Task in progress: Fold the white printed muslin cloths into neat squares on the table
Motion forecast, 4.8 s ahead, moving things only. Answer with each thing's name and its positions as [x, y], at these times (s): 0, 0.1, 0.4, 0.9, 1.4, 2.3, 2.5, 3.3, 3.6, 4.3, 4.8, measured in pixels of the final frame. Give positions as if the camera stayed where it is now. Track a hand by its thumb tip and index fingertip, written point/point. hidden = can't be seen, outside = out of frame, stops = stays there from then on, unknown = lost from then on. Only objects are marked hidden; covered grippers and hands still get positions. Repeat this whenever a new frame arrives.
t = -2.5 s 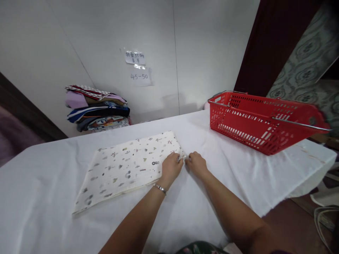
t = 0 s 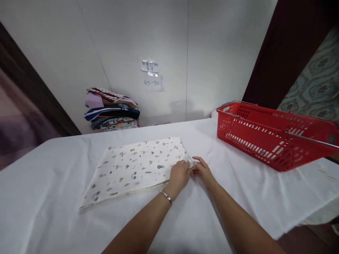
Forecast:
white printed muslin cloth: [138, 168] [138, 168] [141, 166] [147, 164] [146, 164] [145, 164] [146, 164] [149, 165] [152, 168] [147, 178] [155, 190]
left hand: [190, 168]/[190, 170] [189, 170]/[190, 171] [187, 173]/[192, 171] [166, 179]/[173, 175] [149, 185]/[156, 180] [154, 190]/[157, 183] [154, 189]/[157, 182] [129, 190]/[138, 184] [131, 195]/[140, 190] [48, 210]/[66, 190] [105, 169]/[113, 163]
right hand: [193, 163]/[193, 159] [193, 163]/[192, 159] [190, 164]/[191, 160] [192, 165]/[193, 162] [193, 165]/[193, 161] [193, 164]/[193, 163] [193, 163]/[193, 161] [195, 164]/[196, 157] [197, 167]/[198, 162] [219, 145]/[215, 146] [186, 138]/[188, 139]

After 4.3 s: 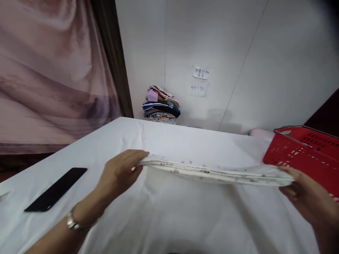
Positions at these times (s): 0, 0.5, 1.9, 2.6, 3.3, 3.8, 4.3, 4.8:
white printed muslin cloth: [204, 171] [192, 185] [186, 182] [188, 182] [188, 180] [188, 180] [191, 181] [192, 181]
left hand: [140, 164]/[148, 155] [158, 150]/[162, 148] [164, 147]/[163, 150] [166, 149]/[166, 149] [183, 164]/[184, 153] [183, 163]/[184, 153] [184, 163]/[184, 153] [168, 168]/[163, 157]
right hand: [289, 170]/[278, 169] [228, 148]/[231, 150] [212, 152]/[211, 151] [216, 152]/[216, 155] [199, 161]/[197, 153] [211, 161]/[213, 153] [214, 166]/[215, 158] [215, 169]/[216, 161]

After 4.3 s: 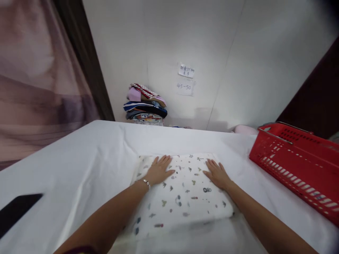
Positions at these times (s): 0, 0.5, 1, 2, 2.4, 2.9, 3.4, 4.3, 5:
white printed muslin cloth: [182, 189] [183, 189] [183, 188] [176, 189] [175, 189] [177, 191] [183, 190] [181, 189] [181, 192]
left hand: [174, 171]/[174, 159] [155, 179]/[150, 167] [138, 167]/[132, 163] [144, 158]/[141, 157] [144, 158]/[141, 158] [145, 159]/[141, 156] [154, 164]/[152, 156] [139, 182]/[132, 170] [167, 237]/[168, 207]
right hand: [205, 170]/[205, 161] [207, 172]/[206, 163] [220, 179]/[221, 171] [222, 179]/[222, 170] [213, 154]/[215, 152] [214, 154]/[215, 155] [213, 154]/[216, 155] [216, 191]/[214, 181] [209, 230]/[203, 202]

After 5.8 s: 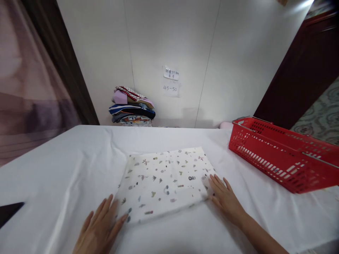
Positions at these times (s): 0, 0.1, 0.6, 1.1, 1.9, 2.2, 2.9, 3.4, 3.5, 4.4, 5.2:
white printed muslin cloth: [166, 181] [167, 180] [169, 181] [169, 180] [167, 180] [165, 170] [173, 162] [189, 157] [191, 158] [187, 163] [188, 163]
left hand: [117, 223]/[122, 204] [124, 218]/[125, 198] [128, 189]/[117, 182] [129, 189]/[125, 189] [135, 159]/[133, 161] unknown
right hand: [211, 196]/[208, 180] [208, 192]/[205, 177] [187, 180]/[187, 167] [168, 179]/[170, 168] [198, 155]/[201, 149] [194, 150]/[197, 143] [169, 164]/[167, 158] [209, 155]/[198, 158] [208, 154]/[196, 158] [196, 152]/[196, 147] [198, 143]/[198, 146]

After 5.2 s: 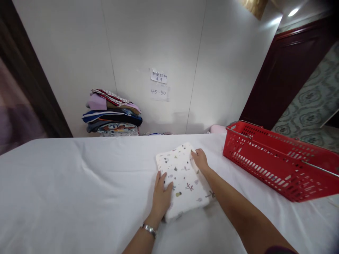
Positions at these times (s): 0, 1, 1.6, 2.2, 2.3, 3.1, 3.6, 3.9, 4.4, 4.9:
white printed muslin cloth: [183, 180] [183, 181] [182, 182] [165, 190] [166, 191] [171, 190] stops
left hand: [170, 182]/[166, 174] [165, 182]/[162, 171] [167, 180]/[161, 171] [148, 174]/[149, 167] [148, 179]/[148, 172] [124, 227]/[132, 207] [137, 216]/[134, 211] [140, 210]/[135, 204] [146, 216]/[142, 208] [130, 232]/[129, 220]
right hand: [193, 154]/[193, 158] [191, 155]/[192, 158] [200, 175]/[203, 166] [186, 210]/[188, 187] [191, 194]/[190, 181] [205, 203]/[204, 193] [164, 222]/[157, 216] [194, 212]/[184, 202] [206, 200]/[198, 193] [202, 213]/[193, 198]

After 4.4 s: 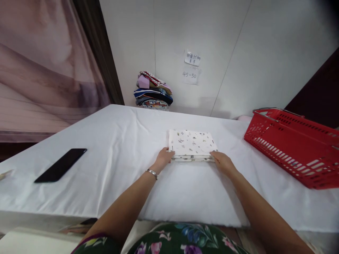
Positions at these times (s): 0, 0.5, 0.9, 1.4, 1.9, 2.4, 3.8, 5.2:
left hand: [174, 151]/[171, 149] [165, 155]/[164, 151] [171, 160]/[170, 158] [166, 160]/[167, 153] [167, 161]/[172, 153] [176, 160]/[179, 153] [179, 162]/[183, 157] [171, 153]/[182, 144]
right hand: [216, 157]/[210, 153] [211, 162]/[206, 153] [194, 160]/[188, 152] [194, 161]/[189, 156] [209, 162]/[206, 154] [207, 161]/[204, 152] [207, 163]/[201, 156] [205, 163]/[200, 152]

